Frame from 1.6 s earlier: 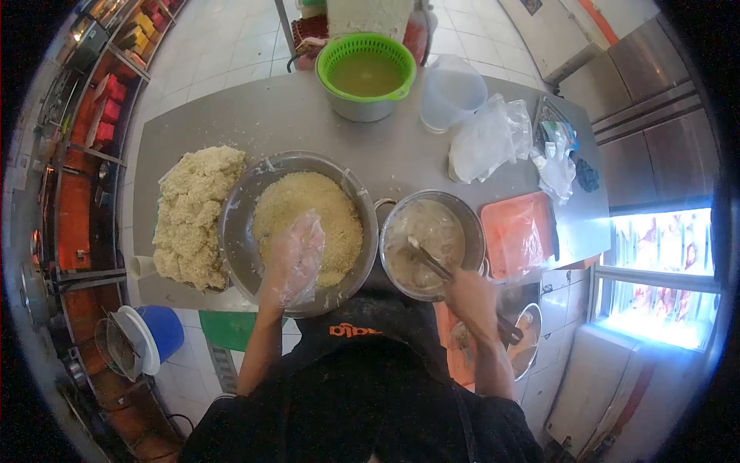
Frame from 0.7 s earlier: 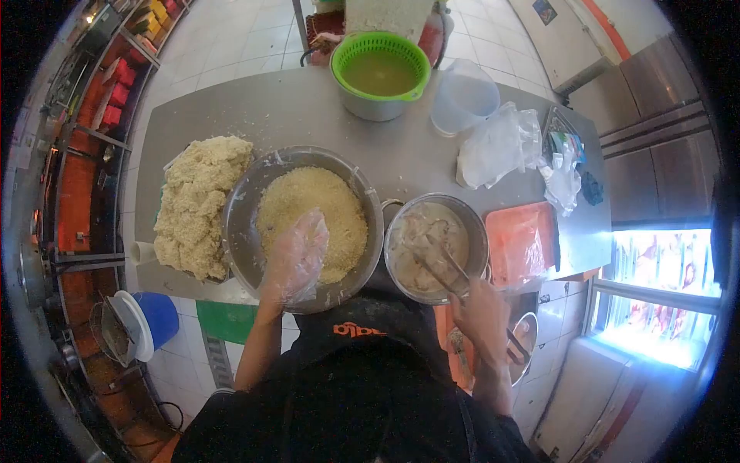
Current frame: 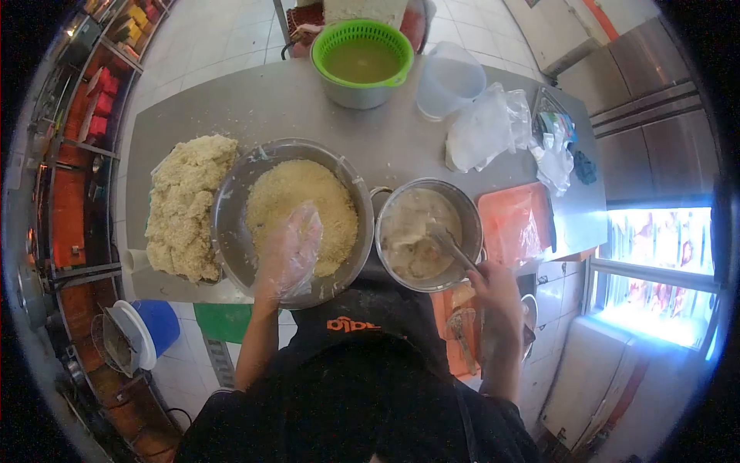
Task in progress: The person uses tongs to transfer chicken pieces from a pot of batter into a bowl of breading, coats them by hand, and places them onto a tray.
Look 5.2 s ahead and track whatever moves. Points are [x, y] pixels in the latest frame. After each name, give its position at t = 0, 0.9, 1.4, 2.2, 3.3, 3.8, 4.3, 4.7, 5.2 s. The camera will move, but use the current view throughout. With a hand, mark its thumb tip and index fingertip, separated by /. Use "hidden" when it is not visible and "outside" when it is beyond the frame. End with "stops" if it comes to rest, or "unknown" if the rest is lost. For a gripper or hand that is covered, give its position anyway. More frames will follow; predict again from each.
metal tongs: [456, 252] [414, 259] [433, 236] [450, 245] [450, 236] [447, 239] [445, 229] [442, 235] [435, 232]
chicken piece: [435, 230] [366, 229] [287, 221] [285, 218] hidden [278, 226] [261, 214] [290, 212] [284, 210]
left hand: [316, 225]/[310, 209] [252, 230]/[251, 230] [266, 197]/[253, 194] [299, 221]/[265, 194] [298, 202]/[256, 199] [282, 222]/[266, 231] [281, 224]/[274, 208] [329, 265]/[306, 247] [305, 214]/[276, 192]
right hand: [471, 274]/[477, 277] [447, 301]/[446, 296] [446, 268]/[451, 261] [454, 275]/[464, 268] [456, 268]/[468, 259] [450, 271]/[470, 260] [450, 264]/[469, 251] [444, 266]/[462, 255] [440, 265]/[458, 253]

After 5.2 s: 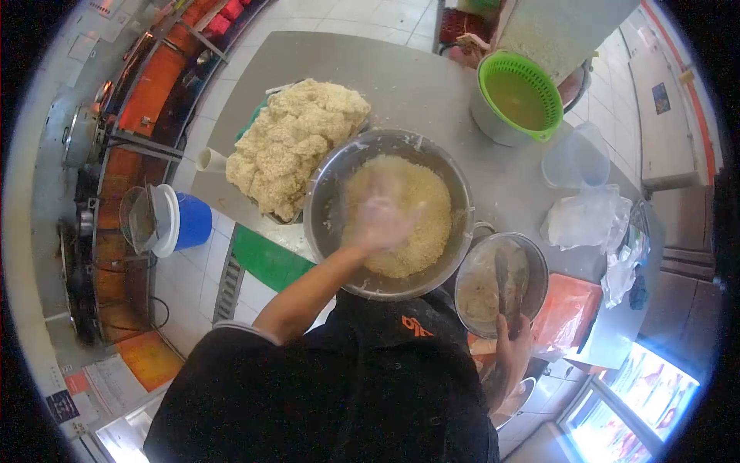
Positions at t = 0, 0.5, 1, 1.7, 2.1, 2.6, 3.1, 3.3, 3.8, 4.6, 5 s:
chicken piece: [391, 195] [387, 190] [383, 185] [399, 232] hidden hidden hidden hidden hidden [379, 201] [402, 192]
left hand: [413, 211]/[397, 177] [416, 190]/[393, 166] [410, 208]/[393, 195] [414, 246]/[407, 230] [444, 242]/[419, 196] [416, 206]/[391, 197] [428, 227]/[413, 208] [412, 248]/[395, 232] [441, 245]/[420, 204] [395, 194]/[383, 196] [412, 208]/[395, 204]

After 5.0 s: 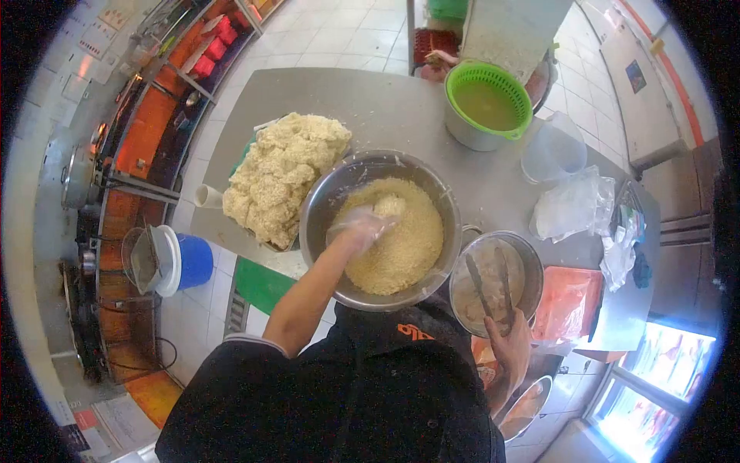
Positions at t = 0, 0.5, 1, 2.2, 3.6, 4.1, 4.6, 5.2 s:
metal tongs: [494, 289] [491, 287] [490, 289] [491, 287] [484, 295] [486, 294] [485, 302] [483, 282]
chicken piece: [388, 208] [382, 205] [307, 213] [262, 203] hidden hidden hidden hidden
left hand: [398, 221]/[383, 221] [387, 210]/[383, 197] [298, 206]/[301, 203] [249, 205]/[230, 212] [358, 220]/[344, 186] [368, 232]/[366, 210] [377, 225]/[381, 221] [370, 225]/[375, 217]
right hand: [488, 321]/[510, 311] [486, 320]/[510, 306] [487, 320]/[511, 307] [488, 320]/[514, 309] [491, 318]/[504, 320] [496, 323]/[499, 320] [486, 331]/[502, 328] [492, 306]/[497, 309]

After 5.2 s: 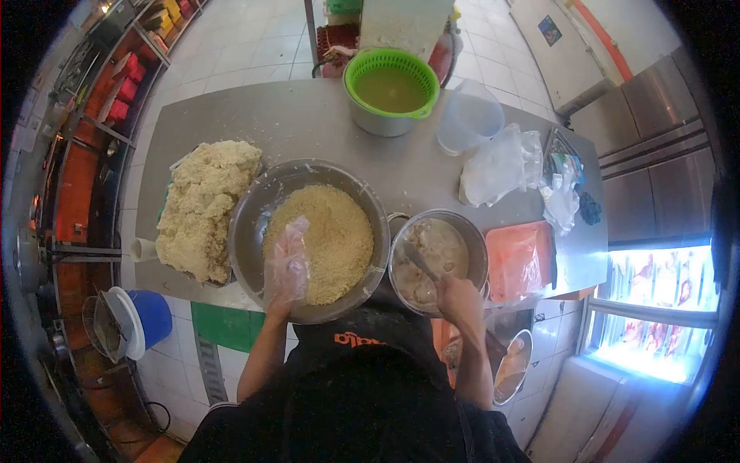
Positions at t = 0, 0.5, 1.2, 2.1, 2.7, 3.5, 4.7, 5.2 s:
metal tongs: [423, 265] [468, 275] [431, 270] [440, 270] [457, 267] [468, 267] [450, 280] [472, 268]
chicken piece: hidden hidden hidden hidden hidden hidden [432, 253] [451, 245]
left hand: [293, 239]/[298, 230] [303, 234]/[306, 227] [301, 239]/[306, 225] [324, 239]/[318, 233] [319, 240]/[311, 232] [351, 272]/[343, 276] [316, 250]/[312, 239] [309, 251]/[304, 238]
right hand: [439, 286]/[446, 287] [474, 293]/[481, 291] [449, 289]/[452, 289] [454, 298]/[460, 294] [471, 295]/[467, 301] [477, 297]/[474, 301] [466, 299]/[466, 299] [477, 287]/[483, 288]

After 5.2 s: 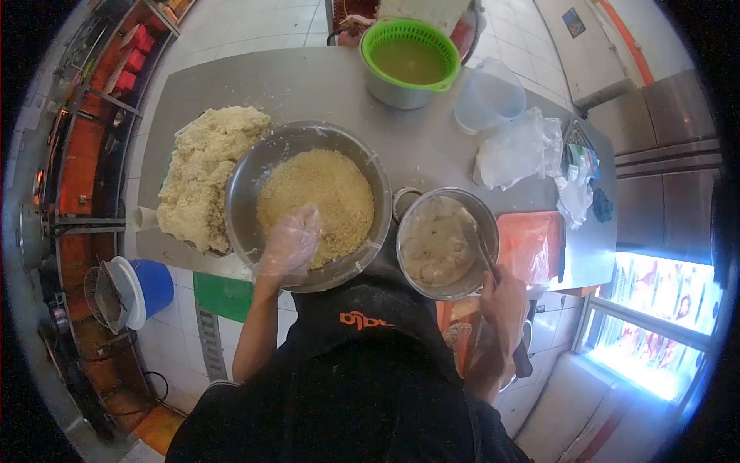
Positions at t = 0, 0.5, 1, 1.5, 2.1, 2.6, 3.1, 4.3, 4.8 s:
metal tongs: [483, 252] [464, 259] [417, 213] [462, 233] [465, 243] [459, 241] [462, 240] [464, 246] [469, 243]
chicken piece: [462, 226] [448, 223] [325, 207] [325, 207] [331, 210] [336, 213] [321, 198] hidden hidden
left hand: [314, 223]/[310, 209] [280, 215]/[274, 203] [292, 220]/[272, 203] [323, 254]/[305, 228] [360, 196]/[324, 166] [348, 232]/[327, 215] [335, 255]/[307, 226] [346, 252]/[337, 246] [357, 208]/[321, 180]
right hand: [487, 273]/[493, 275] [479, 297]/[477, 294] [430, 243]/[443, 233] [470, 263]/[482, 256] [469, 270]/[484, 263] [463, 269]/[478, 264] [464, 267]/[479, 262] [466, 271]/[481, 269] [468, 269]/[485, 264]

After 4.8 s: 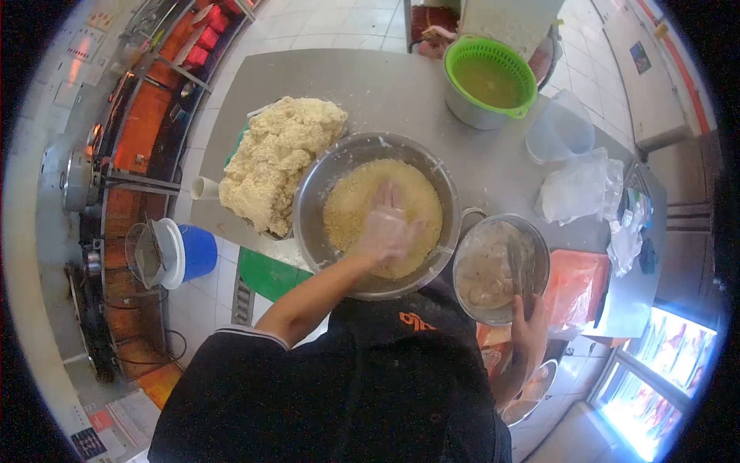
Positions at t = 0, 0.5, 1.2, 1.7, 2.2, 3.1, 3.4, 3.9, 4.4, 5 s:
metal tongs: [521, 272] [514, 272] [513, 272] [507, 274] [505, 271] [500, 269] [499, 272] [498, 272] [496, 274] [497, 268]
chicken piece: hidden hidden [382, 195] [384, 210] [389, 221] [397, 242] [391, 220] [383, 212] [377, 205] [389, 196]
left hand: [422, 219]/[392, 185] [395, 226]/[393, 200] [386, 210]/[375, 190] [408, 267]/[393, 251] [436, 230]/[406, 186] [410, 254]/[390, 241] [413, 226]/[377, 184] [439, 234]/[415, 194] [385, 199]/[383, 198] [390, 211]/[378, 182]
right hand: [516, 298]/[531, 296] [509, 299]/[526, 296] [508, 303]/[526, 297] [503, 304]/[522, 298] [503, 302]/[521, 296] [497, 298]/[518, 290] [496, 302]/[517, 293] [496, 304]/[516, 295] [494, 305]/[514, 295] [495, 299]/[516, 290]

